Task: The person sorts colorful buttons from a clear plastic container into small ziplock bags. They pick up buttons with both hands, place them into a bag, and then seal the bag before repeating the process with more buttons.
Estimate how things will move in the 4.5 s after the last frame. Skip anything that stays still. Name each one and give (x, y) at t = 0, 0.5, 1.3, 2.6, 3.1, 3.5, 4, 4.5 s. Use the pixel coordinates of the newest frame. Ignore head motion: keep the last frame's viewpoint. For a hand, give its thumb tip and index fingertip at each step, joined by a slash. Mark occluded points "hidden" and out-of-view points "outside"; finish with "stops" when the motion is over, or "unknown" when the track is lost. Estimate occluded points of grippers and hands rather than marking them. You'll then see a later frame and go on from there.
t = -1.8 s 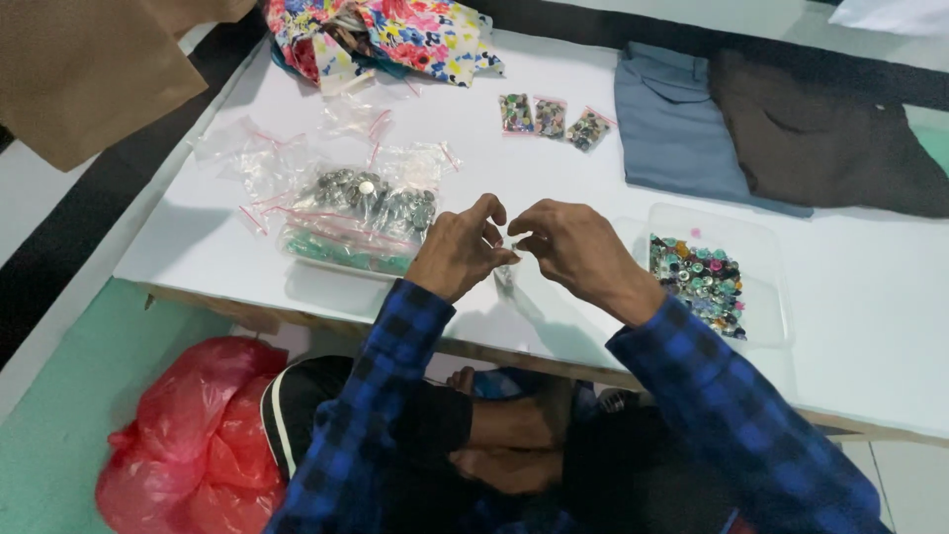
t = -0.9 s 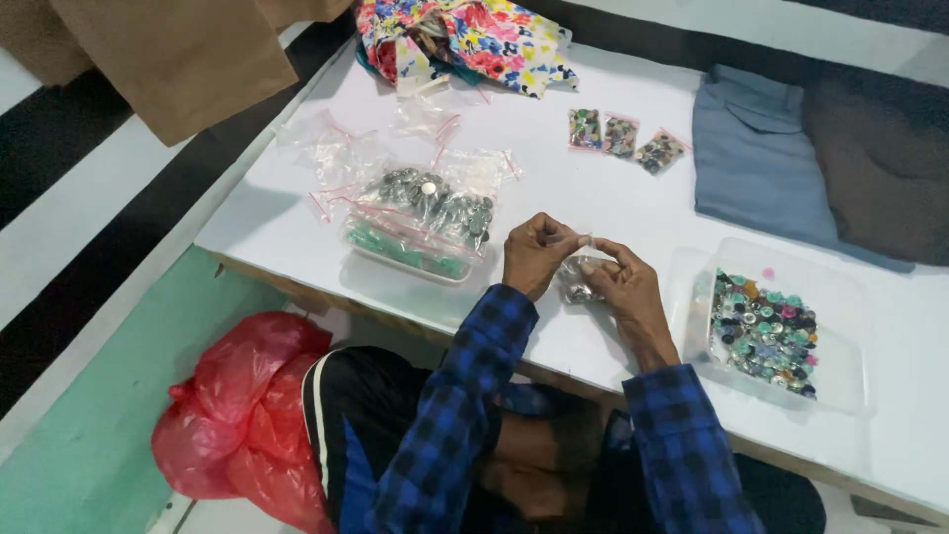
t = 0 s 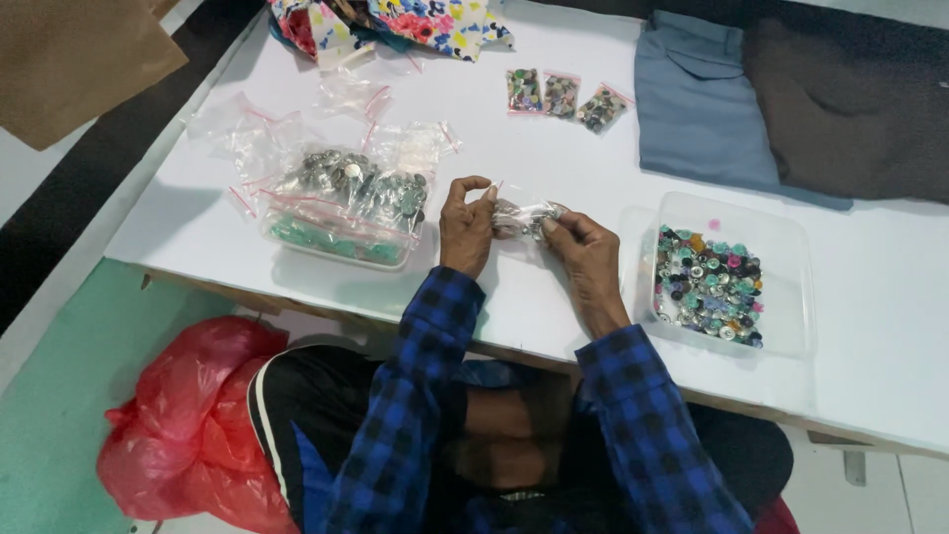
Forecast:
small ziplock bag of dark metallic buttons: (528, 220) (534, 211) (533, 218) (404, 208) (351, 199) (353, 197) (352, 203) (376, 208)
left hand: (491, 190)/(488, 187) (511, 200)/(506, 197) (527, 220)/(502, 189) (343, 223)/(327, 231) (330, 211)/(310, 200) (345, 217)/(324, 201) (345, 218)/(328, 202) (452, 242)/(449, 232)
right hand: (547, 224)/(548, 215) (542, 225)/(572, 190) (545, 221)/(564, 196) (392, 176)/(386, 160) (341, 185)/(333, 158) (348, 196)/(342, 163) (348, 198)/(348, 170) (450, 195)/(450, 185)

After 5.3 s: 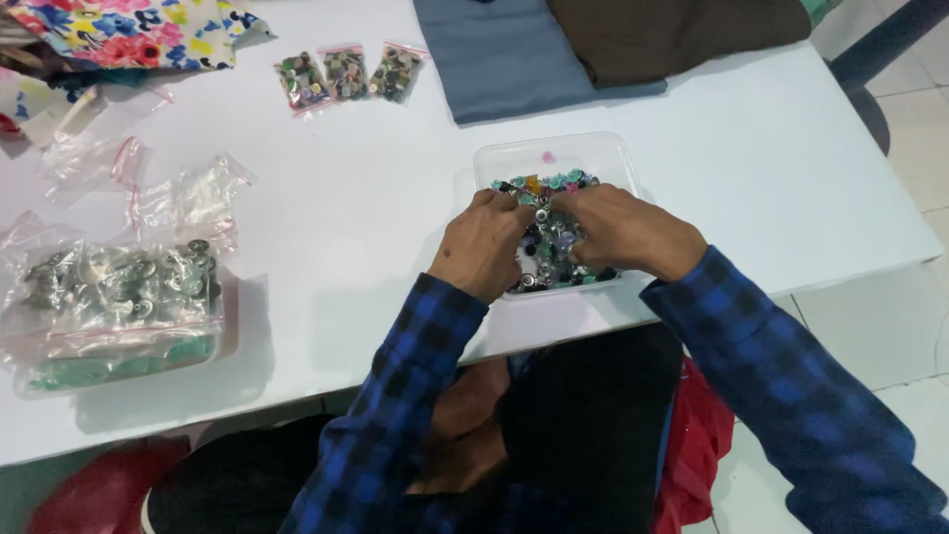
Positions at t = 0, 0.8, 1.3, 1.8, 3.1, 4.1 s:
left hand: (505, 254)/(527, 223) (506, 238)/(530, 226) (538, 218)/(539, 180) (532, 210)/(534, 199) (525, 201)/(529, 196) (355, 263)/(357, 254)
right hand: (573, 255)/(556, 214) (551, 232)/(542, 217) (553, 196)/(541, 189) (556, 188)/(545, 179) (547, 195)/(529, 180) (382, 262)/(377, 255)

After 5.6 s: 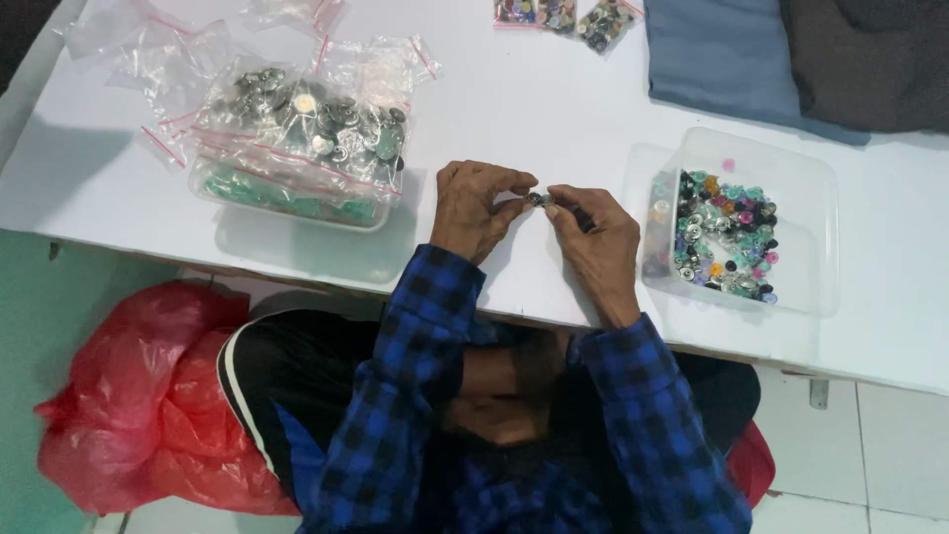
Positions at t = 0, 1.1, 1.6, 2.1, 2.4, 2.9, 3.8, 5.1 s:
left hand: (525, 203)/(531, 181) (590, 203)/(589, 189) (721, 204)/(735, 205) (714, 202)/(730, 198) (725, 218)/(745, 197) (723, 204)/(738, 204) (717, 203)/(718, 201) (530, 219)/(526, 203)
right hand: (552, 205)/(554, 187) (589, 248)/(582, 225) (758, 236)/(742, 236) (751, 237)/(744, 233) (780, 214)/(754, 205) (750, 205)/(732, 195) (753, 207)/(750, 191) (557, 223)/(566, 200)

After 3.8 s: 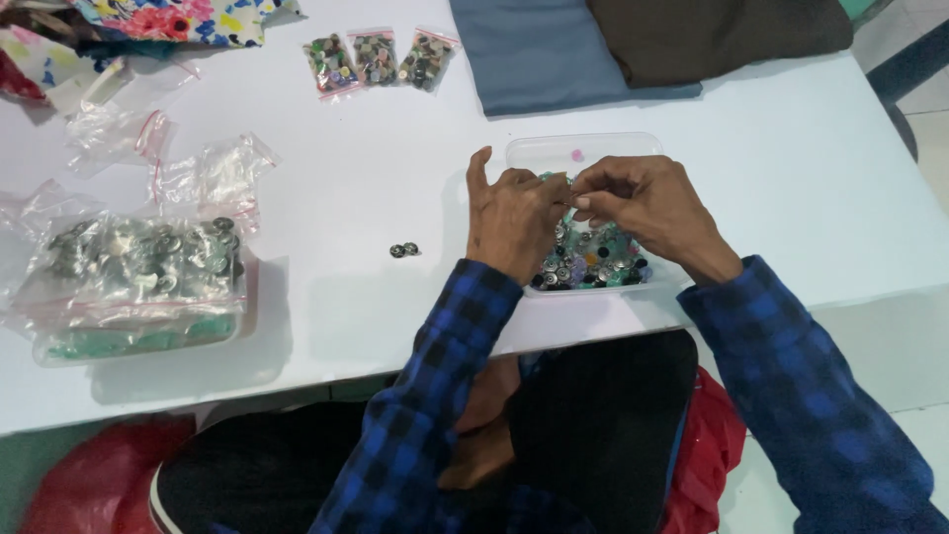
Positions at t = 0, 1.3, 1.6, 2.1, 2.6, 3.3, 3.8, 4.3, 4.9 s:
left hand: (560, 203)/(560, 202) (391, 273)/(379, 261) (391, 270)/(377, 251) (388, 267)/(376, 247) (398, 273)/(382, 247) (501, 254)/(501, 240) (543, 213)/(551, 205) (540, 233)/(559, 217) (550, 191)/(584, 180)
right hand: (578, 204)/(571, 190) (412, 271)/(411, 247) (406, 268)/(406, 244) (407, 263)/(409, 243) (416, 262)/(423, 234) (581, 223)/(569, 217) (594, 215)/(578, 214) (608, 224)/(582, 224) (604, 201)/(591, 205)

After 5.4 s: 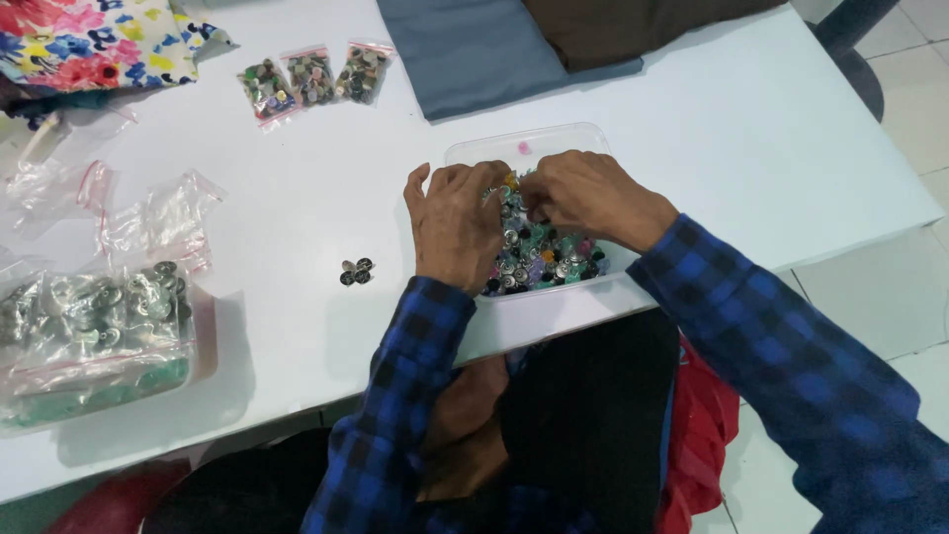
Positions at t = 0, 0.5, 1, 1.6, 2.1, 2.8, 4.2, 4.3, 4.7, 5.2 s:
dark metallic button: hidden hidden hidden hidden hidden hidden hidden hidden (419, 250) (346, 293)
dark metallic button: hidden hidden hidden hidden hidden hidden (533, 180) (536, 176) (435, 242) (357, 291)
left hand: (495, 193)/(506, 176) (514, 207)/(518, 199) (488, 207)/(517, 181) (487, 214)/(516, 185) (487, 208)/(516, 186) (505, 208)/(519, 181) (522, 191)/(522, 179) (524, 188)/(522, 187) (403, 265)/(395, 262) (332, 307)/(330, 301)
right hand: (541, 207)/(532, 212) (534, 205)/(534, 211) (573, 201)/(544, 200) (571, 201)/(550, 197) (537, 242)/(533, 243) (538, 203)/(534, 207) (540, 191)/(527, 177) (538, 186)/(531, 169) (443, 253)/(423, 249) (356, 299)/(345, 294)

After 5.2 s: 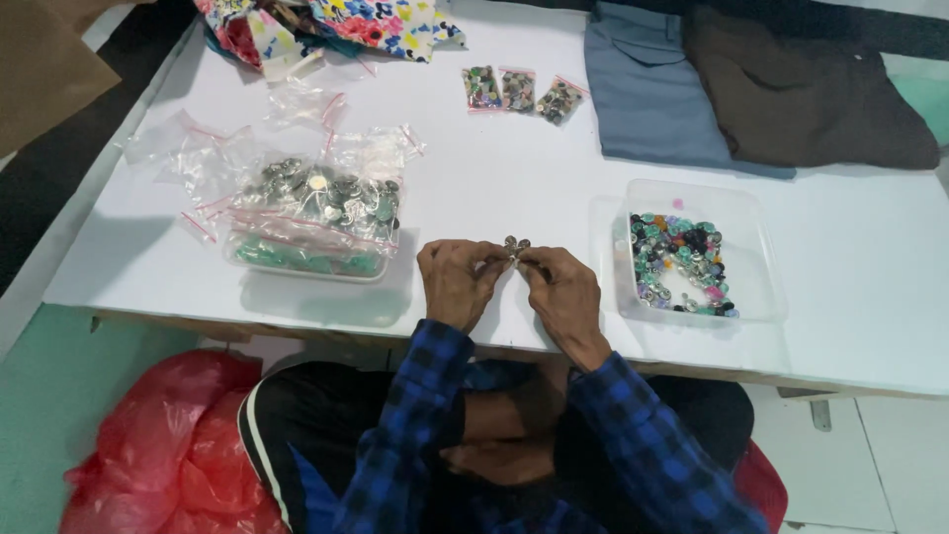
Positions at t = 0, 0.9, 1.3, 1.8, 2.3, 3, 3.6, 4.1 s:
left hand: (501, 264)/(505, 258) (533, 263)/(525, 245) (654, 256)/(670, 245) (661, 236)/(672, 232) (656, 244)/(677, 233) (678, 253)/(684, 248) (670, 261)/(676, 260) (676, 258)/(683, 254)
right hand: (528, 264)/(522, 257) (577, 288)/(580, 273) (667, 259)/(657, 253) (702, 264)/(690, 259) (693, 259)/(683, 259) (698, 249)/(690, 246) (715, 283)/(705, 280) (710, 256)/(706, 244)

